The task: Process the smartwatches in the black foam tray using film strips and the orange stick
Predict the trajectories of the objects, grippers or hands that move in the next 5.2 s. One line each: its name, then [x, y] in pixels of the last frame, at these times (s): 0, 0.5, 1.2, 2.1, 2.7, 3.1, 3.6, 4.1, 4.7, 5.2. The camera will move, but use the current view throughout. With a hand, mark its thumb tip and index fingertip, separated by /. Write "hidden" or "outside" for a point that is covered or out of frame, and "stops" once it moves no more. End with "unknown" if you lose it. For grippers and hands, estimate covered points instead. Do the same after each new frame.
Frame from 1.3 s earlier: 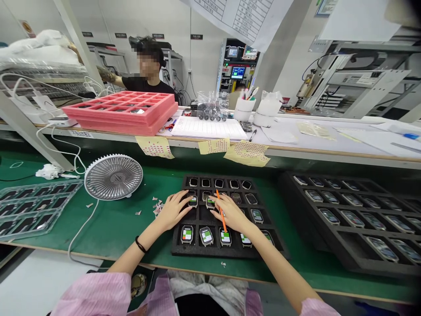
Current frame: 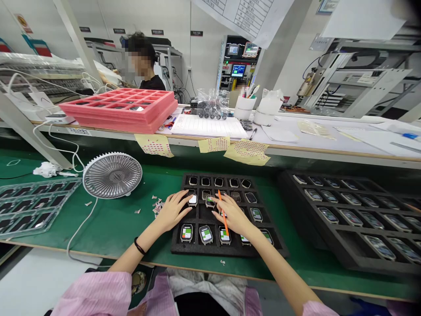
right hand: [214, 212]/[210, 207] [213, 214]/[212, 212] [214, 216]/[212, 214] [211, 215]/[207, 207] [211, 210]/[207, 200] [215, 211]/[212, 203] [213, 219]/[209, 214] [210, 214]/[206, 205] [209, 209]/[204, 200] [211, 219]/[207, 213]

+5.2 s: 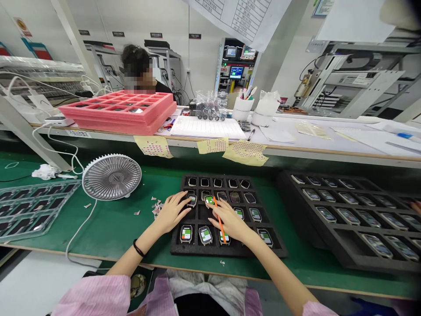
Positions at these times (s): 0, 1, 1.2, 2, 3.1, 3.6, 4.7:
orange stick: [220, 219] [220, 213] [221, 215] [218, 209] [241, 206] [244, 212] [268, 221]
silver smartwatch: [191, 201] [192, 201] [191, 201] [191, 200] [211, 200] [214, 210] [215, 214]
silver smartwatch: [210, 201] [209, 201] [209, 201] [208, 201] [223, 198] [221, 209] [223, 213]
left hand: [189, 209]/[193, 199] [190, 210]/[193, 200] [190, 210]/[193, 199] [191, 208]/[197, 193] [213, 209]/[215, 194] [223, 220]/[219, 201] [222, 222]/[220, 200]
right hand: [210, 220]/[206, 213] [211, 212]/[208, 209] [212, 214]/[211, 212] [209, 210]/[207, 207] [227, 201]/[236, 206] [224, 208]/[235, 211] [265, 205]/[246, 214]

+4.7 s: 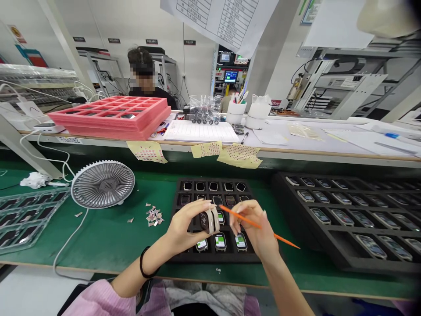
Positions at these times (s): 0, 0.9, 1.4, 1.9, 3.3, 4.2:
orange stick: [259, 226] [269, 244] [265, 244] [261, 242] [241, 222] [219, 221]
silver smartwatch: [207, 221] [208, 223] [208, 224] [208, 222] [202, 215] [185, 217]
silver smartwatch: [215, 219] [217, 221] [217, 222] [216, 220] [216, 214] [202, 215]
left hand: [215, 229]/[211, 207] [213, 230]/[213, 209] [213, 232]/[213, 208] [214, 230]/[213, 207] [210, 226]/[197, 193] [187, 222]/[194, 212]
right hand: [256, 210]/[238, 219] [251, 219]/[237, 235] [248, 219]/[234, 236] [244, 218]/[231, 237] [222, 212]/[233, 221] [211, 212]/[214, 219]

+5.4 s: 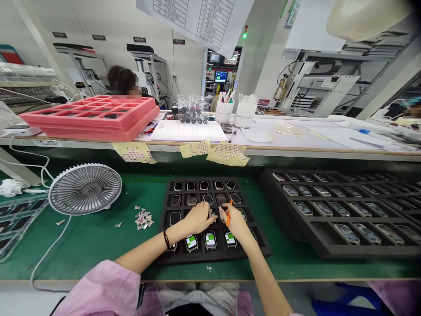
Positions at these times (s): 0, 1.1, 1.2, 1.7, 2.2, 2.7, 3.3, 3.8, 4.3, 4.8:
orange stick: [230, 212] [232, 196] [226, 190] [216, 189] [214, 192] stops
silver smartwatch: [210, 213] [198, 194] [194, 193] [186, 194] stops
silver smartwatch: [224, 213] [214, 192] [209, 188] [197, 186] [196, 189] stops
left hand: [216, 217]/[210, 214] [201, 200]/[198, 187] [199, 200]/[195, 188] [187, 194]/[187, 188] [186, 194]/[185, 188] [188, 195]/[185, 189] [187, 194]/[184, 189] [185, 193]/[185, 187] [184, 193]/[186, 187] [190, 197]/[186, 187]
right hand: [221, 208]/[219, 207] [219, 196]/[216, 189] [214, 196]/[212, 185] [204, 190]/[204, 184] [202, 196]/[202, 188] stops

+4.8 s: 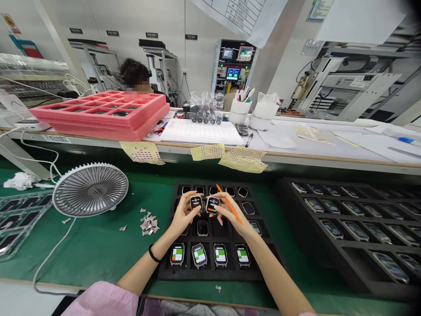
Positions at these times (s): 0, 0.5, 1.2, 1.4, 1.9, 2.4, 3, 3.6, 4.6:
left hand: [201, 206]/[196, 193] [197, 202]/[196, 193] [194, 200]/[195, 193] [199, 204]/[196, 191] [195, 201]/[196, 194] [193, 199]/[195, 193] [196, 201]/[194, 190] [202, 206]/[198, 194] [202, 205]/[197, 193]

